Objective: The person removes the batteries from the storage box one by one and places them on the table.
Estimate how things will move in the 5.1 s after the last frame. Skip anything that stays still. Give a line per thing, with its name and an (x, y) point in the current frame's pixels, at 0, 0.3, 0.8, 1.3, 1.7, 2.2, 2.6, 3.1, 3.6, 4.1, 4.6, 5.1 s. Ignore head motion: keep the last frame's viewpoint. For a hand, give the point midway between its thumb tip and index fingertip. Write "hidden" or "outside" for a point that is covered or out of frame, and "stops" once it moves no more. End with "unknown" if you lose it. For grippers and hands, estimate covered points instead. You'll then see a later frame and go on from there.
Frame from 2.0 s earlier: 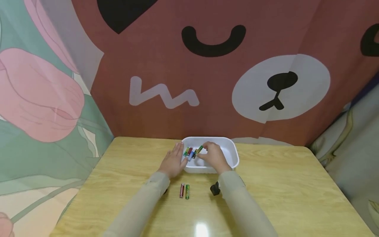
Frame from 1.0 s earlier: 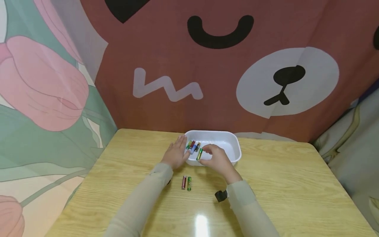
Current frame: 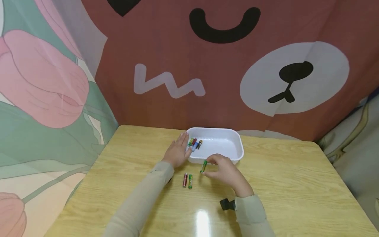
green battery: (204, 167) (202, 169) (197, 175) (197, 179) (196, 181) stops
right hand: (205, 168) (204, 171) (200, 177) (199, 180) (198, 182) (198, 183) (199, 183) (199, 183) (199, 183) (200, 181) (206, 168) (212, 156)

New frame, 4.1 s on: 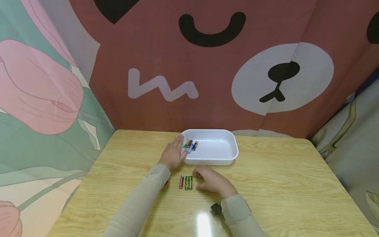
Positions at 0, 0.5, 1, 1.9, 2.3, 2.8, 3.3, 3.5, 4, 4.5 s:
right hand: (196, 182) (201, 169) (207, 156) (202, 144) (201, 143) (199, 144) (198, 146) stops

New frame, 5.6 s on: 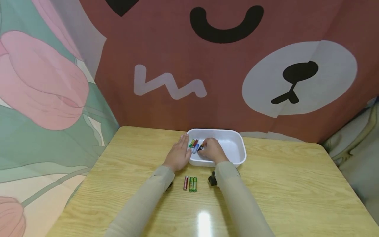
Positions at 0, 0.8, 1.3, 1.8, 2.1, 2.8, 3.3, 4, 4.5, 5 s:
black and orange battery: (201, 147) (202, 144) (200, 144) (200, 146) (201, 146) (205, 156) (204, 165) (203, 178) (203, 182) (201, 184)
right hand: (202, 149) (202, 147) (202, 145) (202, 147) (203, 147) (207, 157) (206, 166) (204, 180) (204, 183) (202, 185)

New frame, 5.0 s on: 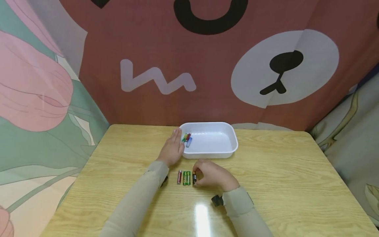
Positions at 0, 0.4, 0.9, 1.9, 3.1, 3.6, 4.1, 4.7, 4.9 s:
right hand: (196, 179) (196, 178) (197, 179) (195, 181) (197, 171) (199, 154) (199, 142) (193, 140) (192, 140)

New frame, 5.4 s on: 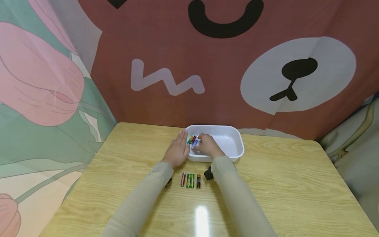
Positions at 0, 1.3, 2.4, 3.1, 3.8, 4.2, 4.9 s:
light blue battery: (195, 144) (196, 142) (197, 140) (201, 141) (205, 144) (203, 147) (204, 156)
right hand: (197, 143) (197, 145) (197, 142) (203, 142) (207, 146) (205, 149) (207, 157)

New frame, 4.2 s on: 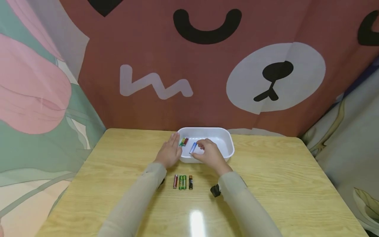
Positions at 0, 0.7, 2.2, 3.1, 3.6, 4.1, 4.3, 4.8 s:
light blue battery: (193, 148) (195, 155) (198, 176) (197, 180) stops
right hand: (195, 150) (198, 157) (200, 178) (198, 182) (197, 182) (199, 183) (200, 182) (202, 180)

